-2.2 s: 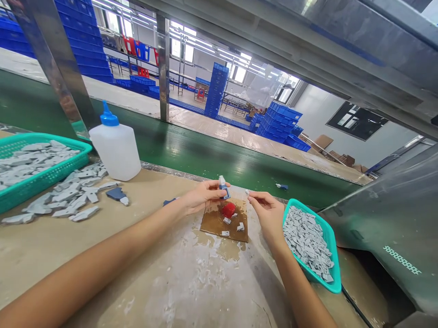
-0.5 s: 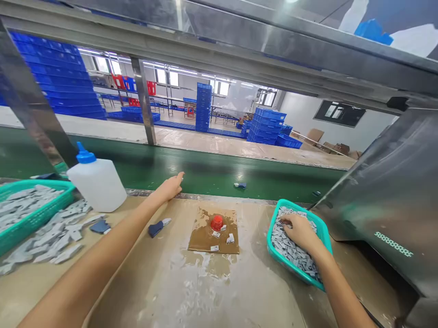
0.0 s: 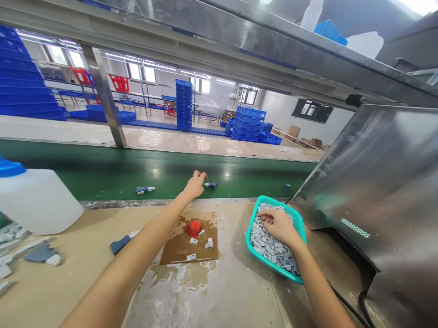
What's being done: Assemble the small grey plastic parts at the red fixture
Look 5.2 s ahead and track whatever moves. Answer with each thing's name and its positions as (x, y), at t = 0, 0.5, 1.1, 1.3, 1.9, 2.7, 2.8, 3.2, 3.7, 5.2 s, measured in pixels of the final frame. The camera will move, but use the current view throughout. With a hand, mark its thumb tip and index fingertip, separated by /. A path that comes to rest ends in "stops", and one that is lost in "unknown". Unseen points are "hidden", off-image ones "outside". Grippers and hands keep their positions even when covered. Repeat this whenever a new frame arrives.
blue and grey plastic part: (211, 185) (192, 183) (140, 215) (133, 214) (146, 209) (156, 213) (160, 213) (171, 214) (178, 220) (133, 195)
blue and grey plastic part: (286, 186) (286, 186) (286, 186) (286, 186) (286, 186) (286, 186) (286, 186) (286, 186) (286, 186) (178, 187)
small grey plastic piece: hidden hidden (222, 219) (199, 220) (203, 215) (197, 223) (198, 223) (195, 215) (188, 223) hidden
left hand: (199, 185)/(207, 178) (195, 189)/(197, 185) (179, 210)/(179, 204) (177, 210)/(178, 203) (167, 192)/(177, 197) (175, 209)/(174, 206) (177, 211)/(176, 206) (182, 219)/(182, 211) (186, 225)/(186, 218) (183, 192)/(183, 187)
right hand: (268, 223)/(257, 217) (269, 225)/(264, 227) (222, 221)/(226, 218) (200, 218)/(203, 218) (202, 221)/(201, 215) (202, 226)/(197, 231) (202, 226)/(197, 230) (199, 219)/(196, 222) (192, 225)/(187, 223) (263, 214)/(261, 215)

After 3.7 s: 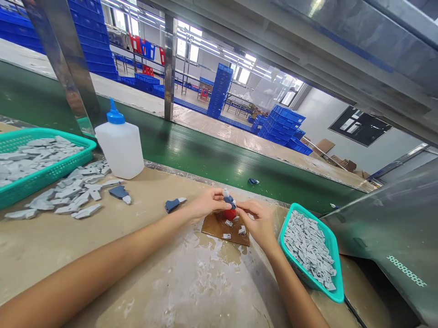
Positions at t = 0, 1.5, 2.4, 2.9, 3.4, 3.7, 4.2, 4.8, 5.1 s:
blue and grey plastic part: (229, 200) (188, 166) (188, 166) (188, 166) hidden hidden hidden hidden hidden
blue and grey plastic part: (254, 181) (225, 171) (217, 179) (218, 183) (218, 186) (220, 185) (222, 184) (233, 198) (234, 199)
small grey plastic piece: hidden hidden (248, 204) (246, 206) (236, 210) (236, 210) (239, 205) (245, 203) (241, 204)
left hand: (236, 208)/(232, 201) (228, 176)/(226, 172) (220, 177)/(219, 178) (222, 180)/(221, 181) (224, 183)/(222, 184) (223, 182)/(222, 184) (223, 187)/(227, 184) (240, 202)/(238, 198) (241, 204)/(238, 199)
right hand: (238, 209)/(234, 206) (298, 222)/(297, 222) (252, 207)/(244, 203) (248, 208)/(245, 210) (241, 212)/(237, 217) (241, 213)/(239, 220) (243, 210)/(241, 217) (249, 206)/(246, 210) (246, 207)/(241, 212)

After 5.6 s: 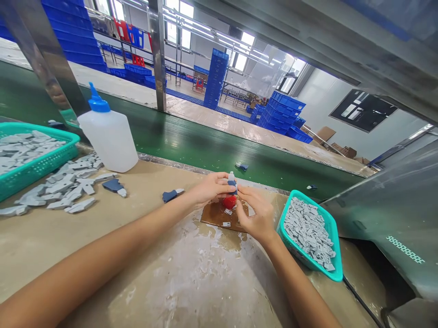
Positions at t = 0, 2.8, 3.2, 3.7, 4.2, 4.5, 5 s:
blue and grey plastic part: (242, 167) (215, 167) (218, 174) (224, 179) (227, 179) (227, 181) (231, 187)
small grey plastic piece: hidden (240, 197) (234, 197) (239, 197) (238, 197) (241, 188) (237, 195)
left hand: (243, 188)/(237, 182) (222, 175)/(218, 169) (228, 182)/(224, 174) (229, 186)/(227, 181) (231, 187)/(230, 180) (230, 186)/(230, 180) (236, 194)/(236, 190)
right hand: (241, 200)/(233, 195) (239, 197)/(240, 198) (239, 200)/(233, 202) (240, 204)/(237, 201) (239, 205)/(237, 204) (244, 191)/(240, 191) (240, 197)/(234, 194)

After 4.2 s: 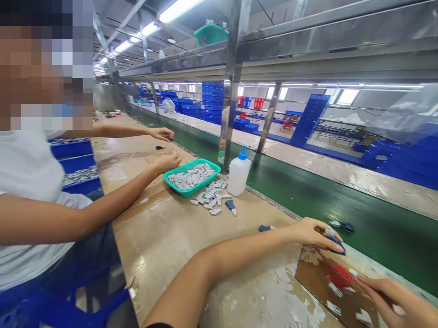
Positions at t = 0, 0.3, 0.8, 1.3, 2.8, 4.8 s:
blue and grey plastic part: (334, 239) (339, 241) (350, 253) (347, 235) (284, 171) (284, 171)
blue and grey plastic part: (342, 226) (342, 226) (342, 226) (342, 226) (310, 211) (262, 218)
small grey plastic piece: (354, 272) (363, 262) (355, 270) hidden hidden hidden
left hand: (344, 253)/(339, 241) (344, 251)/(342, 242) (355, 268)/(353, 261) (357, 248)/(348, 232) (317, 219)/(316, 219) unknown
right hand: (356, 285)/(349, 281) (371, 270)/(360, 265) (363, 275)/(349, 265) (437, 287)/outside outside unknown

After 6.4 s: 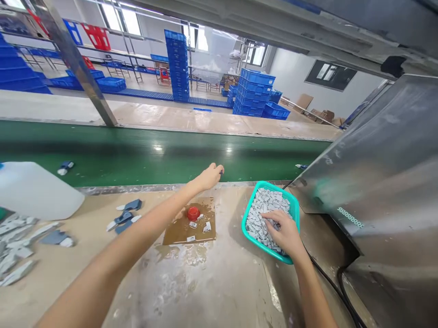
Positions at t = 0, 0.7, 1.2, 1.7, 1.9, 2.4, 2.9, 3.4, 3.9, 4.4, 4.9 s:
blue and grey plastic part: (221, 171) (141, 218) (136, 227) outside (99, 323) (143, 236) (159, 212) (163, 213) (169, 214) (166, 224) (169, 224)
small grey plastic piece: hidden hidden hidden hidden (169, 243) (184, 223) (194, 211) (194, 209) (194, 209) (183, 218) hidden
left hand: (216, 178)/(222, 177) (169, 217)/(173, 205) (170, 217)/(170, 217) outside (139, 307)/(138, 312) (180, 221)/(173, 226) (173, 213)/(175, 204) (176, 211)/(181, 205) (174, 208)/(180, 204) (181, 225)/(187, 218) (178, 214)/(179, 217)
right hand: (266, 221)/(259, 218) (245, 209)/(246, 208) (190, 221)/(184, 228) (185, 233)/(179, 237) (179, 245)/(172, 250) (185, 228)/(174, 233) (199, 213)/(195, 217) (198, 210)/(194, 215) (198, 211)/(195, 215) (188, 220)/(183, 220) (187, 224)/(175, 217)

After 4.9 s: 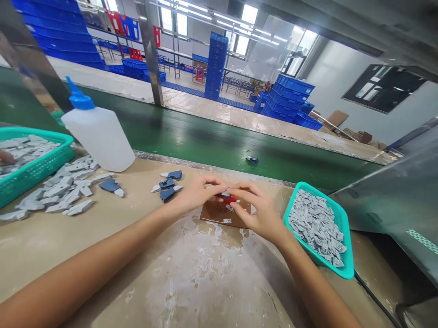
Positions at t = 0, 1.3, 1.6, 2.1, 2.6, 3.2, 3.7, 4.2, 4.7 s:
blue and grey plastic part: (224, 193) (176, 156) (176, 156) (176, 156) (176, 156) hidden hidden hidden hidden
blue and grey plastic part: (252, 160) hidden (202, 185) (209, 188) (207, 185) (210, 183) (219, 189) (218, 193) (231, 199)
small grey plastic piece: hidden hidden (272, 177) (253, 185) (236, 192) (236, 191) (237, 187) (232, 197) hidden
left hand: (231, 187)/(228, 192) (229, 151)/(229, 155) (218, 172)/(219, 175) (232, 194)/(230, 197) (217, 195)/(219, 183) (223, 186)/(223, 186) (227, 194)/(230, 193) (230, 200)/(231, 198) (232, 199)/(228, 204)
right hand: (239, 199)/(229, 189) (304, 194)/(301, 194) (275, 179)/(275, 176) (232, 199)/(229, 200) (240, 195)/(237, 197) (240, 193)/(237, 197) (240, 191)/(239, 188) (236, 198)/(228, 196) (232, 202)/(227, 205)

